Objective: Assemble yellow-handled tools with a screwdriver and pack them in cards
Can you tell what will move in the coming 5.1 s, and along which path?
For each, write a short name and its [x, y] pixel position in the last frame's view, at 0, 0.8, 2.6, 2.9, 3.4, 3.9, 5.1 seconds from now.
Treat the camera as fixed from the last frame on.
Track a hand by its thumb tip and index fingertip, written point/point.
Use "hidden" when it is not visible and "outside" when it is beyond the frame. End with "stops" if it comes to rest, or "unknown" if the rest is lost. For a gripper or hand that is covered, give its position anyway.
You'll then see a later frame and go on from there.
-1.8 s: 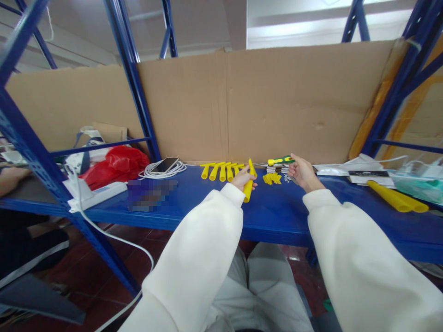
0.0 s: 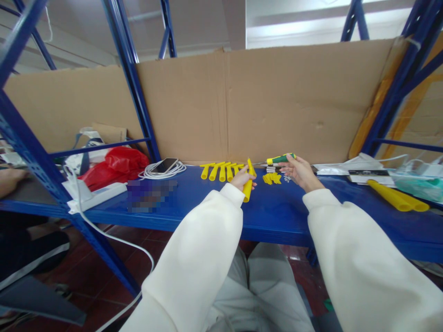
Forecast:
green and yellow screwdriver: [278, 160] [279, 167] [265, 184] stops
black and white packaging card: hidden hidden [308, 170] [308, 170] [307, 169] [301, 165] [282, 148]
left hand: [254, 178]/[247, 164] [254, 177]/[250, 163] [252, 174]/[247, 165] [251, 173]/[245, 164] stops
right hand: [282, 152]/[285, 157] [282, 154]/[286, 160] [291, 173]/[296, 172] [293, 173]/[298, 172] [295, 172]/[298, 168] [297, 171]/[299, 166] [288, 155]/[291, 148]

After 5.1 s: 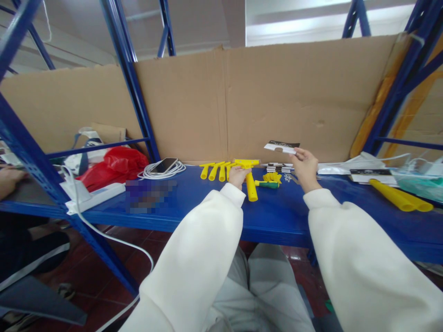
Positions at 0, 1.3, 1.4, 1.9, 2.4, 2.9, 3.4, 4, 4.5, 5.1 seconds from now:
yellow T-shaped scraper: [250, 180] [229, 169] [228, 168] [235, 166] [242, 167] [258, 174] [265, 180] [273, 183] stops
black and white packaging card: [282, 148] [268, 159] [267, 160] [262, 165] [261, 164] [257, 166] [258, 165] [260, 163] [262, 160] [258, 164]
right hand: [288, 154]/[291, 148] [277, 162]/[283, 159] [276, 162]/[282, 160] [270, 167]/[275, 164] [269, 166]/[274, 164] [267, 168]/[272, 166] [268, 167]/[273, 166] [270, 165]/[276, 163] [271, 163]/[276, 163] [268, 166]/[271, 166]

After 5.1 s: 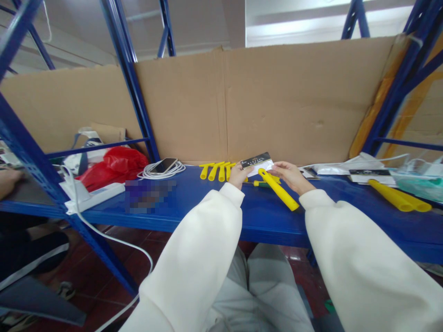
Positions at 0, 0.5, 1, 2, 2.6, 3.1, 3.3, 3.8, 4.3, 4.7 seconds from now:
yellow T-shaped scraper: [273, 184] [275, 185] [271, 185] [276, 184] [347, 183] [387, 189] [394, 191] [396, 193] [392, 193] [392, 193]
black and white packaging card: [258, 164] [256, 167] [251, 169] [261, 161] [340, 150] [359, 167] [362, 171] stops
left hand: [257, 167]/[252, 163] [256, 170]/[251, 166] [250, 170]/[243, 162] [249, 165]/[240, 161] [250, 166]/[242, 161] [251, 169]/[246, 163] [251, 169]/[246, 162] [252, 170]/[250, 165] [259, 183]/[262, 184] [249, 179]/[253, 177]
right hand: [268, 166]/[271, 166] [266, 166]/[275, 168] [260, 178]/[263, 172] [265, 179]/[258, 173] [336, 168]/[330, 161] [359, 182]/[355, 181] [365, 179]/[357, 182] [363, 180]/[357, 181] [331, 161]/[332, 164] [280, 165]/[278, 167]

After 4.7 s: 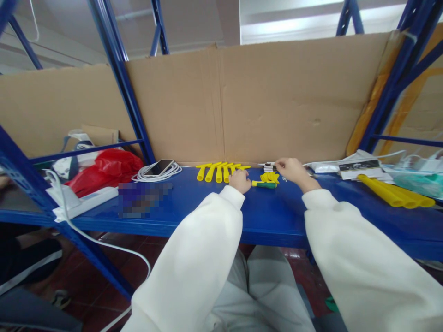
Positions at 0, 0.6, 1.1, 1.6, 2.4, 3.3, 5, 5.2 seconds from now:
yellow T-shaped scraper: [242, 170] [242, 170] [244, 170] [249, 166] [263, 166] [254, 175] [246, 183] [246, 183]
left hand: [247, 180]/[250, 178] [245, 187]/[251, 180] [241, 175]/[245, 171] [238, 169]/[243, 164] [255, 170]/[256, 164] [252, 179]/[256, 171] [257, 181]/[260, 177] [257, 181]/[261, 177]
right hand: [278, 164]/[276, 167] [276, 174]/[269, 173] [276, 174]/[269, 173] [275, 171]/[271, 168] [284, 162]/[282, 162] [263, 175]/[259, 168] unknown

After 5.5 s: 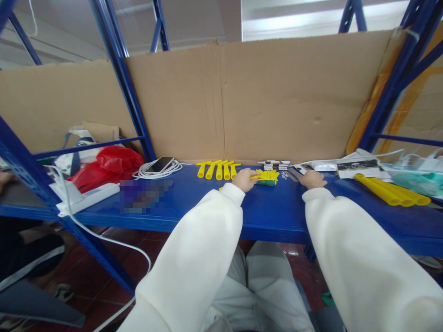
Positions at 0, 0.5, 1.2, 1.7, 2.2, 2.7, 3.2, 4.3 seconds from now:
metal scraper blade: [297, 173] [297, 173] [297, 167] [265, 162] [263, 166] [261, 167] [263, 168] [266, 172]
left hand: [257, 179]/[261, 175] [257, 179]/[260, 174] [257, 179]/[260, 175] [255, 176]/[259, 171] [255, 176]/[259, 171] [254, 176]/[259, 170] [253, 174]/[260, 165] [255, 179]/[265, 176]
right hand: [295, 175]/[305, 173] [299, 176]/[306, 174] [296, 169]/[303, 169] [272, 166]/[276, 170] [266, 174]/[270, 176] [266, 175]/[268, 176] [265, 180]/[268, 179] [265, 181]/[268, 180]

